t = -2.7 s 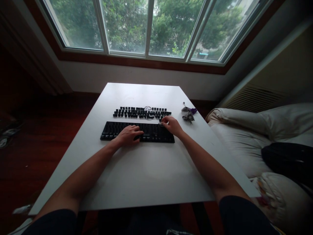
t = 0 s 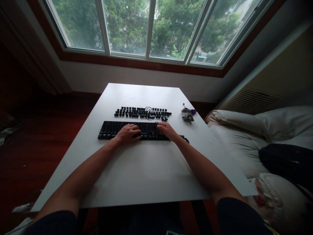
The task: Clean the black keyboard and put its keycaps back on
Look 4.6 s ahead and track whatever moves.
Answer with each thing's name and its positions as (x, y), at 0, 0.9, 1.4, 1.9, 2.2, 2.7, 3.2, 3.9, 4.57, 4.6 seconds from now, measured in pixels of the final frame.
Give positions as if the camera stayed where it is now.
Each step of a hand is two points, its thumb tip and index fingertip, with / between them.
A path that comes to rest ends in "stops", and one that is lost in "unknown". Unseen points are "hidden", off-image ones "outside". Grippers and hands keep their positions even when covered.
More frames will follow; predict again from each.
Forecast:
black keycap: (164, 119) (163, 118) (163, 131) stops
right hand: (157, 126)/(162, 129) (165, 120)/(163, 119) (165, 134)/(164, 132) stops

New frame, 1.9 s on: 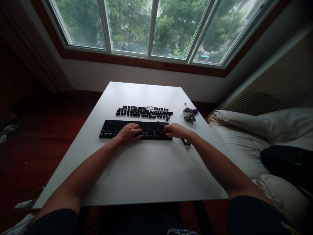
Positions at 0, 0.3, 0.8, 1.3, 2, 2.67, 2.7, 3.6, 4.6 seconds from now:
right hand: (167, 135)/(166, 134) (166, 135)/(165, 133) (167, 134)/(166, 133) (167, 134)/(166, 133) (167, 134)/(167, 132) (166, 134)/(166, 133) (166, 134)/(166, 133) (164, 127)/(169, 130) (169, 121)/(168, 119)

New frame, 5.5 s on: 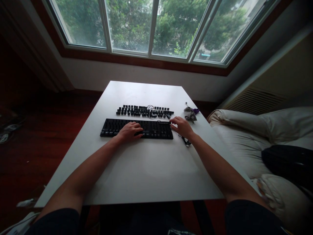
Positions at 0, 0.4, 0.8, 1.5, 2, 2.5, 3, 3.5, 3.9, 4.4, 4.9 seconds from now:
black keycap: (171, 123) (168, 132) (169, 132) (168, 132) (169, 132) (169, 132) hidden hidden hidden hidden hidden
black keycap: (169, 116) (169, 116) (169, 116) (169, 116) (169, 116) (169, 116) (169, 116) (169, 116) (169, 116) (170, 116) (172, 124)
right hand: (171, 125)/(169, 123) (170, 133)/(168, 132) (170, 134)/(168, 133) (170, 134)/(168, 132) (170, 134)/(168, 133) (170, 133)/(168, 133) (170, 124)/(174, 130) (168, 121)/(171, 126) (169, 117)/(169, 116) (170, 119)/(169, 113) (172, 125)/(170, 123)

